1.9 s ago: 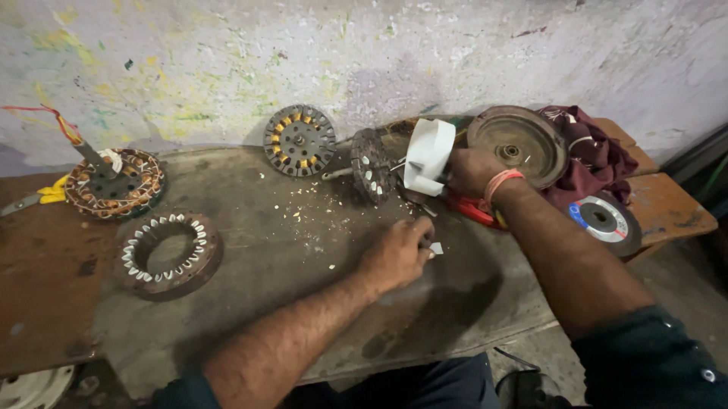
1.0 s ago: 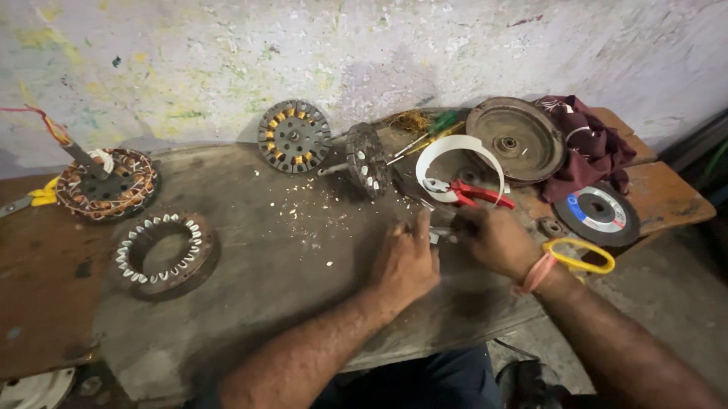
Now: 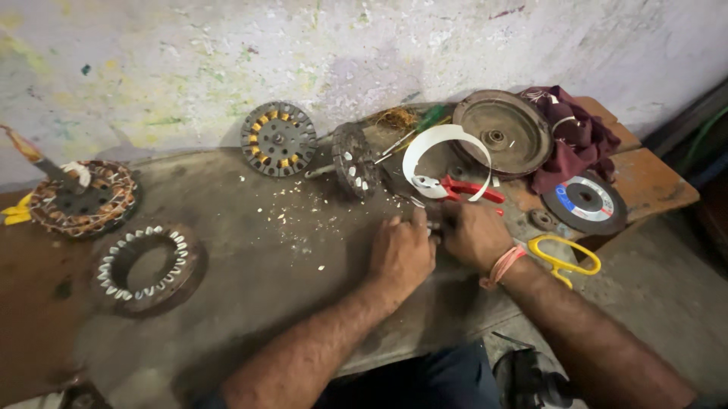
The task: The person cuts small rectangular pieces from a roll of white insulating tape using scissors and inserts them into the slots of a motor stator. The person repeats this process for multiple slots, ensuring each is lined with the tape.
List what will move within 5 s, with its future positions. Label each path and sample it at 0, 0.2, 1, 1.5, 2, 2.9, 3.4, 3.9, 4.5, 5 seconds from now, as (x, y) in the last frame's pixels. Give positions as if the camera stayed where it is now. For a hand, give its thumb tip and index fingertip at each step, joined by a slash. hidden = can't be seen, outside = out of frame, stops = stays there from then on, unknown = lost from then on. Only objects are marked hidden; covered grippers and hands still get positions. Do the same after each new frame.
small white tape piece: (432, 229) (428, 225) (421, 236) (419, 234) (404, 200) (370, 124) (366, 144) (367, 154) (371, 169) (364, 165)
left hand: (433, 238)/(420, 218) (434, 252)/(406, 200) (405, 246)/(417, 199) (406, 234)/(409, 206) (416, 227)/(420, 204) (359, 132)/(355, 112) (359, 144)/(360, 136) (356, 155)/(358, 148) (366, 168)/(363, 165) (354, 164)/(351, 162)
right hand: (442, 232)/(439, 217) (446, 214)/(449, 199) (442, 252)/(420, 227) (448, 265)/(425, 237) (459, 255)/(431, 238) (379, 130)/(382, 135) (371, 149)/(376, 148) (373, 158)/(384, 153) (382, 168)/(392, 170) (376, 179)/(376, 160)

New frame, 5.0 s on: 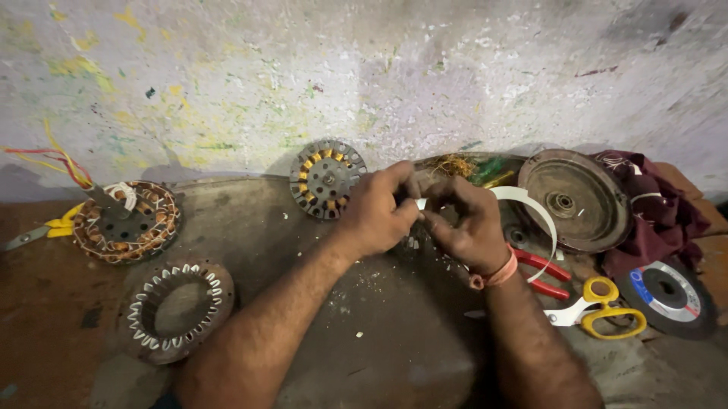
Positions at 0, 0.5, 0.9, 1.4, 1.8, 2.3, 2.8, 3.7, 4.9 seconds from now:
dark slotted stator core with shaft: (413, 235) (413, 235) (413, 235) (408, 222) (406, 223) (403, 221) stops
small white tape piece: (421, 204) (417, 205) (423, 201) (429, 204) (430, 208) (423, 217) (413, 215) (409, 224) (413, 216)
left hand: (410, 202)/(408, 201) (406, 199)/(403, 197) (410, 184)/(404, 180) (412, 188)/(400, 192) (415, 188)/(397, 191) (412, 193)/(405, 194) (410, 183)/(407, 175) stops
right hand: (432, 220)/(435, 202) (419, 214)/(424, 197) (430, 210)/(432, 196) (432, 216)/(438, 202) (432, 218)/(441, 208) (429, 228)/(436, 217) (418, 222)/(423, 215) (410, 226)/(417, 218) (420, 223)/(425, 213)

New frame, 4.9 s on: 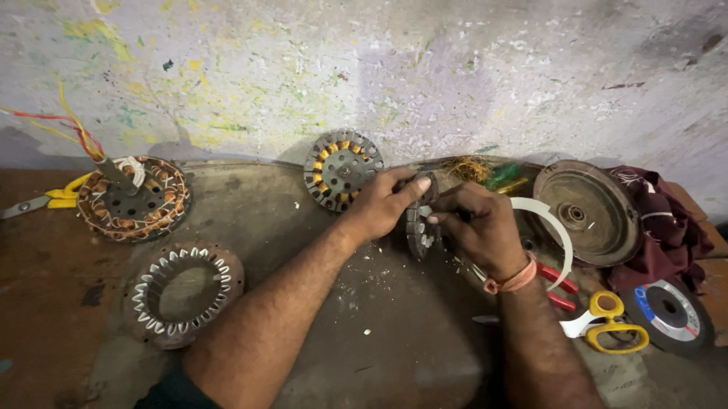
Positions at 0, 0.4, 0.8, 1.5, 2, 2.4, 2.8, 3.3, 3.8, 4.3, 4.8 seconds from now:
dark slotted stator core with shaft: (421, 217) (419, 216) (421, 217) (451, 212) (465, 213) (462, 214) (462, 209) stops
left hand: (426, 183)/(416, 174) (426, 183)/(423, 181) (426, 185)/(420, 179) (449, 211)/(449, 188) (450, 253)/(457, 211) (453, 258)/(455, 211) (451, 249)/(449, 209) stops
right hand: (433, 219)/(438, 210) (427, 219)/(432, 211) (427, 218)/(434, 211) (448, 249)/(452, 175) (469, 249)/(465, 178) (476, 231)/(469, 175) (470, 223)/(465, 170) (464, 215)/(460, 167) (462, 224)/(460, 166) (462, 210)/(459, 170) (464, 212)/(459, 169)

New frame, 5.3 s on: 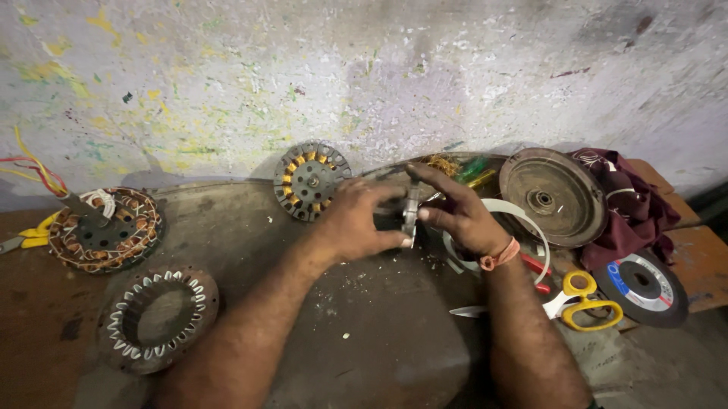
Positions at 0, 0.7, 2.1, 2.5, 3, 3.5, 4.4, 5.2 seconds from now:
white insulating tape roll: (500, 236) (500, 236) (500, 236) (478, 224) (450, 197) (459, 199) (444, 187) (461, 174)
large yellow-handled scissors: (556, 304) (556, 304) (556, 304) (556, 304) (544, 295) (551, 294) (490, 279) (473, 250)
dark slotted stator core with shaft: (411, 210) (391, 217) stops
left hand: (408, 247)/(406, 194) (384, 247)/(373, 209) (414, 205)/(395, 189) (457, 265)/(463, 242) (437, 219)/(444, 210) (434, 215)/(436, 206) (420, 163)/(422, 157) (451, 137)/(449, 132)
right hand: (420, 217)/(412, 169) (406, 225)/(408, 219) (515, 272)/(500, 263) (476, 262)/(474, 249) (554, 297)/(544, 261) (568, 283)/(570, 270) (514, 316)/(499, 271) (478, 304)/(467, 245)

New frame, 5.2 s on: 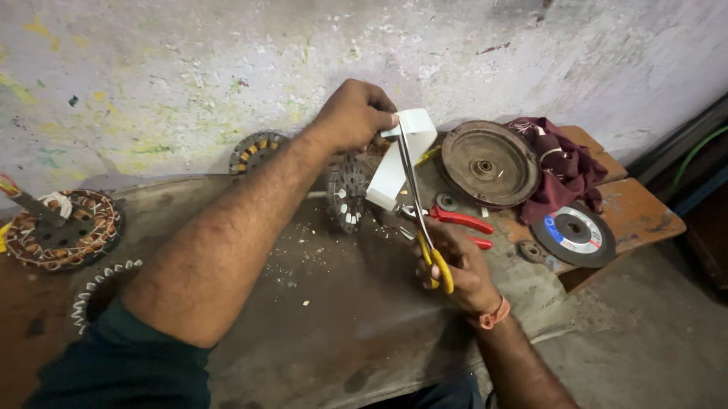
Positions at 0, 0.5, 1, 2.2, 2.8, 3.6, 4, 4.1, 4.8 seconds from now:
white insulating tape roll: (404, 153) (408, 159) (406, 159) (405, 158) (415, 180) stops
small white tape piece: hidden hidden hidden hidden (360, 135) (341, 178) (341, 176) (341, 176) (373, 146)
left hand: (394, 120)/(393, 117) (398, 130)/(398, 127) (395, 132)/(395, 130) (398, 131)/(398, 130) (357, 135)/(361, 128) (337, 176)/(335, 172) (337, 174)/(336, 179) (338, 174)/(336, 180) (373, 146)/(369, 131)
right hand: (433, 271)/(423, 221) (431, 266)/(423, 220) (431, 265)/(422, 221) (433, 265)/(423, 228) (437, 264)/(427, 226) (439, 268)/(428, 234) (438, 267)/(428, 235) (436, 267)/(428, 235) (435, 269)/(424, 229)

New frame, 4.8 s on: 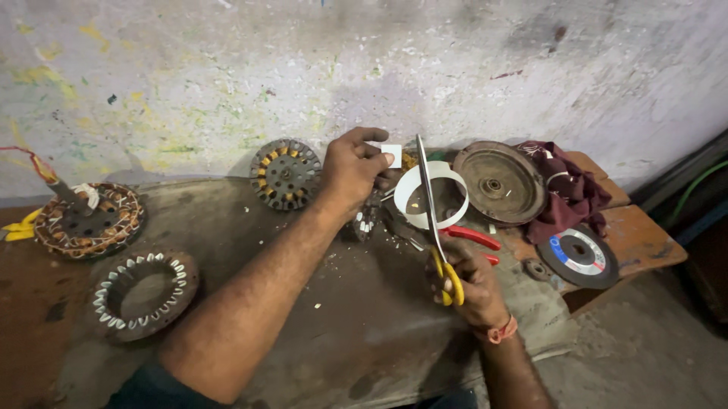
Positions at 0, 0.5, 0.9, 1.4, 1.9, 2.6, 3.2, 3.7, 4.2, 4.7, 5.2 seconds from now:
large yellow-handled scissors: (436, 234) (434, 232) (434, 228) (436, 228) (436, 228) (435, 228) (504, 196) (497, 194) stops
small white tape piece: (391, 156) (410, 146) (411, 146) (413, 146) (412, 145) (410, 146) (411, 274) (417, 276) (412, 277) stops
left hand: (391, 156)/(388, 141) (411, 147)/(409, 134) (414, 149)/(412, 135) (415, 149)/(413, 135) (415, 149)/(413, 136) (413, 148)/(412, 135) (408, 265)/(416, 256) (411, 271)/(422, 265) (408, 271)/(412, 239) (404, 271)/(404, 237) (400, 271)/(406, 253)
right hand: (445, 282)/(435, 242) (444, 284)/(431, 239) (442, 284)/(430, 236) (445, 282)/(431, 237) (443, 281)/(432, 238) (444, 278)/(436, 236) (503, 224)/(510, 210) (499, 210)/(502, 205) (417, 274)/(406, 252) (415, 276)/(414, 262) (421, 277)/(411, 268)

